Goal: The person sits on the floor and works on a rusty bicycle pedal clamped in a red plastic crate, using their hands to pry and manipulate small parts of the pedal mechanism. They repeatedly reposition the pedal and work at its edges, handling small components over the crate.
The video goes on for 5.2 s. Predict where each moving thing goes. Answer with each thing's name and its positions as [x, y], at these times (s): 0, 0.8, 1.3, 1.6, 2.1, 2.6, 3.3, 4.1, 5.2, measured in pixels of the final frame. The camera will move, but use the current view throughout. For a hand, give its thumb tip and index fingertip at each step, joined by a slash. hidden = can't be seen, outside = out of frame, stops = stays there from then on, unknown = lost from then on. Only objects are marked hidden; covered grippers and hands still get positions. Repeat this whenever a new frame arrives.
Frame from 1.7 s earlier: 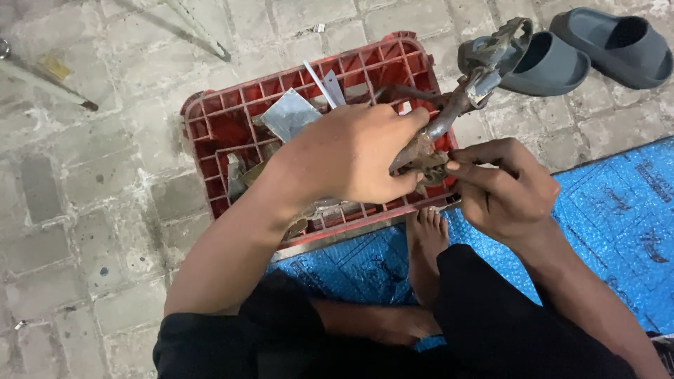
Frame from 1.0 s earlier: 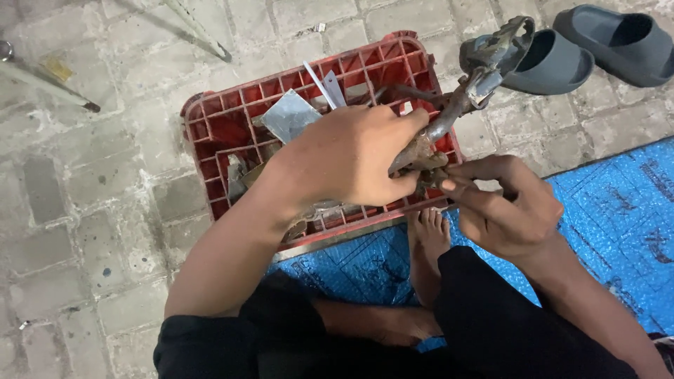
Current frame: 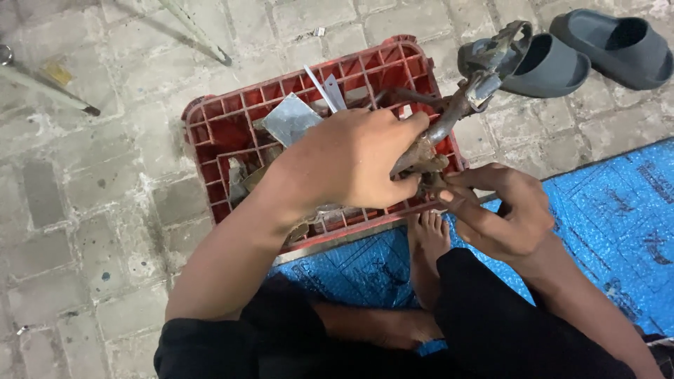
left hand: [409, 179]/[417, 126] [409, 177]/[410, 136] [408, 179]/[410, 133] [407, 175]/[407, 136] [407, 178]/[407, 138] [404, 181]/[405, 135] [407, 178]/[422, 117] stops
right hand: [449, 193]/[444, 197] [454, 179]/[454, 186] [457, 180]/[450, 183] [459, 181]/[452, 183] [456, 181]/[451, 185] [449, 180]/[444, 184] [447, 188]/[440, 181] [440, 183]/[437, 183] [439, 183]/[436, 185]

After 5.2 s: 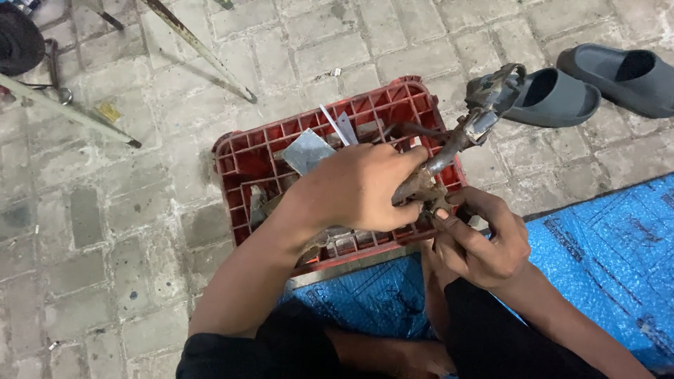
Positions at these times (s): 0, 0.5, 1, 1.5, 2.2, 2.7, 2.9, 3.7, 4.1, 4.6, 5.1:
small rolled brown piece of sandpaper: [441, 204] [441, 201] [442, 200] [448, 198] [451, 192] [449, 196] [451, 198] [455, 196] [453, 201] [459, 190] [467, 190]
left hand: [415, 202]/[423, 150] [415, 204]/[420, 151] [415, 205]/[419, 151] [411, 206]/[410, 169] [413, 205]/[423, 153] [423, 204]/[419, 149] [421, 205]/[420, 154] [421, 201]/[418, 165] [423, 206]/[416, 170] stops
right hand: [442, 212]/[439, 214] [442, 209]/[439, 213] [451, 205]/[438, 211] [468, 215]/[452, 201] [466, 203]/[453, 196] [473, 199]/[446, 203] [478, 198]/[451, 209] [475, 207]/[463, 204] [473, 217]/[466, 208] [474, 209]/[459, 201] [489, 211]/[473, 201]

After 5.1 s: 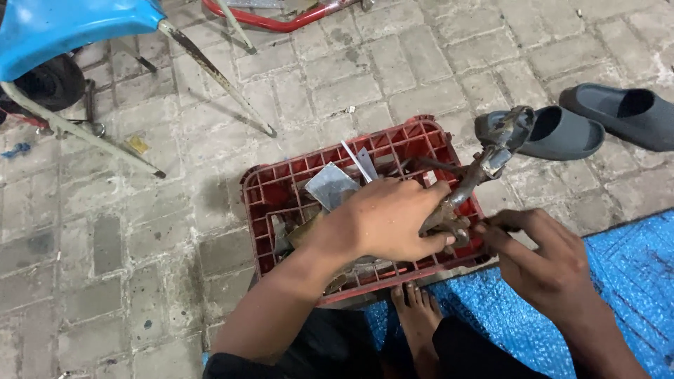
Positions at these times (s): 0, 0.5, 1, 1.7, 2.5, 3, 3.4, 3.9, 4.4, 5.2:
small rolled brown piece of sandpaper: [479, 223] [485, 222] [478, 229] [474, 221] [474, 221] [466, 230] [469, 228] [477, 217] [478, 217] [366, 224]
left hand: [440, 238]/[429, 206] [441, 241]/[429, 202] [439, 239]/[429, 208] [440, 238]/[430, 200] [441, 237]/[430, 202] [435, 235]/[431, 194] [438, 234]/[432, 200] [443, 235]/[431, 202] [443, 235]/[431, 201] [402, 207]/[402, 197]
right hand: [501, 244]/[486, 234] [502, 228]/[489, 226] [499, 236]/[487, 236] [489, 227]/[483, 228] [499, 229]/[489, 225] [486, 243]/[474, 238] [490, 235]/[479, 234] [493, 227]/[484, 227] [493, 229]/[488, 226] [355, 235]/[358, 228]

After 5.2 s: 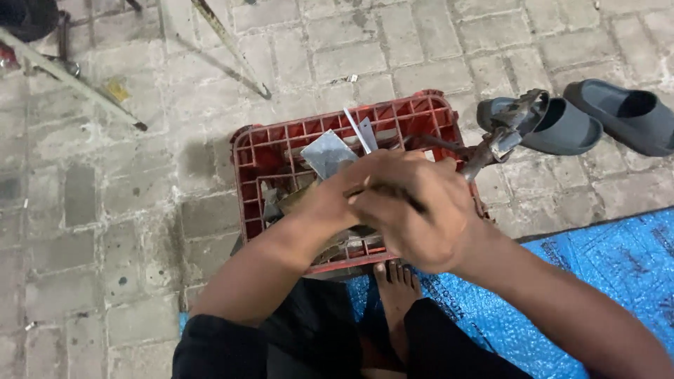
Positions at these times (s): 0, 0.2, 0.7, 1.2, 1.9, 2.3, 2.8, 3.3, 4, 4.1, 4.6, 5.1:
small rolled brown piece of sandpaper: [369, 191] [349, 199] [358, 199] [361, 201] [359, 201] [359, 202] [361, 200] [363, 200] stops
left hand: [403, 179]/[405, 168] [442, 171]/[417, 185] [424, 185]/[438, 176] [423, 180]/[436, 173] [432, 181]/[442, 179] [428, 181]/[441, 178] [428, 183]/[440, 172] [428, 182]/[438, 172] [432, 180]/[439, 175] [431, 180]/[439, 175] [428, 183]/[437, 174] [429, 188]/[437, 173]
right hand: [355, 201]/[360, 193] [351, 207]/[341, 207] [357, 202]/[346, 204] [357, 202]/[349, 209] [355, 204]/[346, 210] [357, 205]/[347, 213] [359, 202]/[352, 215] [359, 200]/[354, 214] [359, 202]/[355, 214] [360, 200]/[355, 214] [367, 199]/[356, 214] [369, 203]/[359, 216]

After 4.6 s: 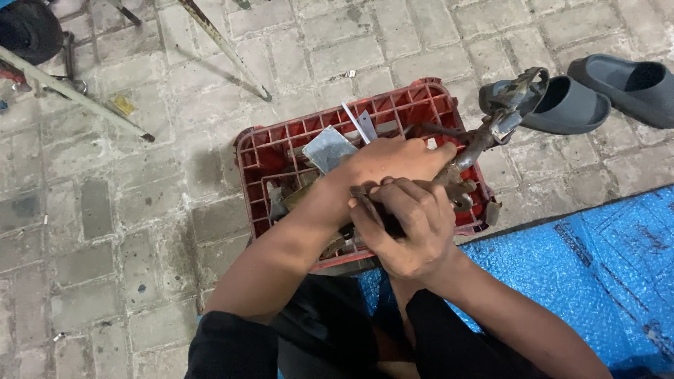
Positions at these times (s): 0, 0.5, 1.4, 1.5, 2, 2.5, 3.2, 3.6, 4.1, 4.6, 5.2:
small rolled brown piece of sandpaper: [362, 194] [363, 194] [364, 197] [365, 196] [365, 195] [365, 194] [366, 194] [365, 193] [368, 191] [373, 188] [375, 188]
right hand: [362, 192]/[352, 207] [365, 196]/[355, 209] [365, 202]/[358, 211] [366, 203]/[357, 208] [367, 201]/[357, 210] [372, 201]/[359, 206] [370, 199]/[359, 206] [364, 197]/[360, 208] [370, 195]/[363, 206] [372, 191]/[367, 201] [379, 187]/[370, 199]

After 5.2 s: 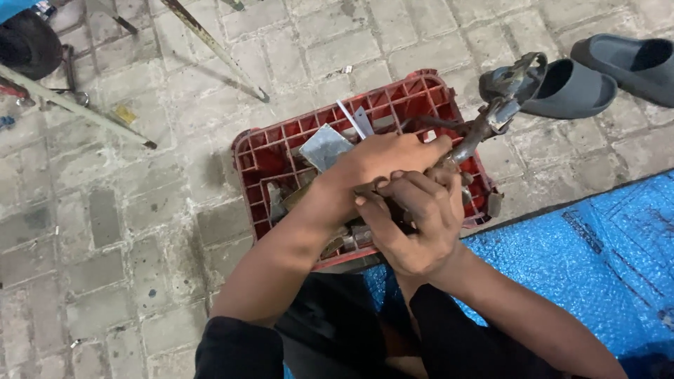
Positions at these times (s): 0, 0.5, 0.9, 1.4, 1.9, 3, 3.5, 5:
small rolled brown piece of sandpaper: [365, 191] [365, 193] [515, 148] [457, 189] [442, 188] [441, 192] [436, 194] [442, 195]
left hand: [424, 174]/[438, 158] [423, 174]/[444, 156] [436, 203]/[431, 176] [432, 199]/[428, 174] [421, 203]/[437, 144] [419, 205]/[441, 144] [417, 203]/[442, 146] [426, 201]/[442, 142]
right hand: [369, 189]/[361, 202] [369, 198]/[357, 206] [524, 155]/[537, 154] [477, 192]/[479, 180] [453, 191]/[458, 188] [456, 196]/[457, 187] [447, 199]/[448, 190] [465, 197]/[450, 194]

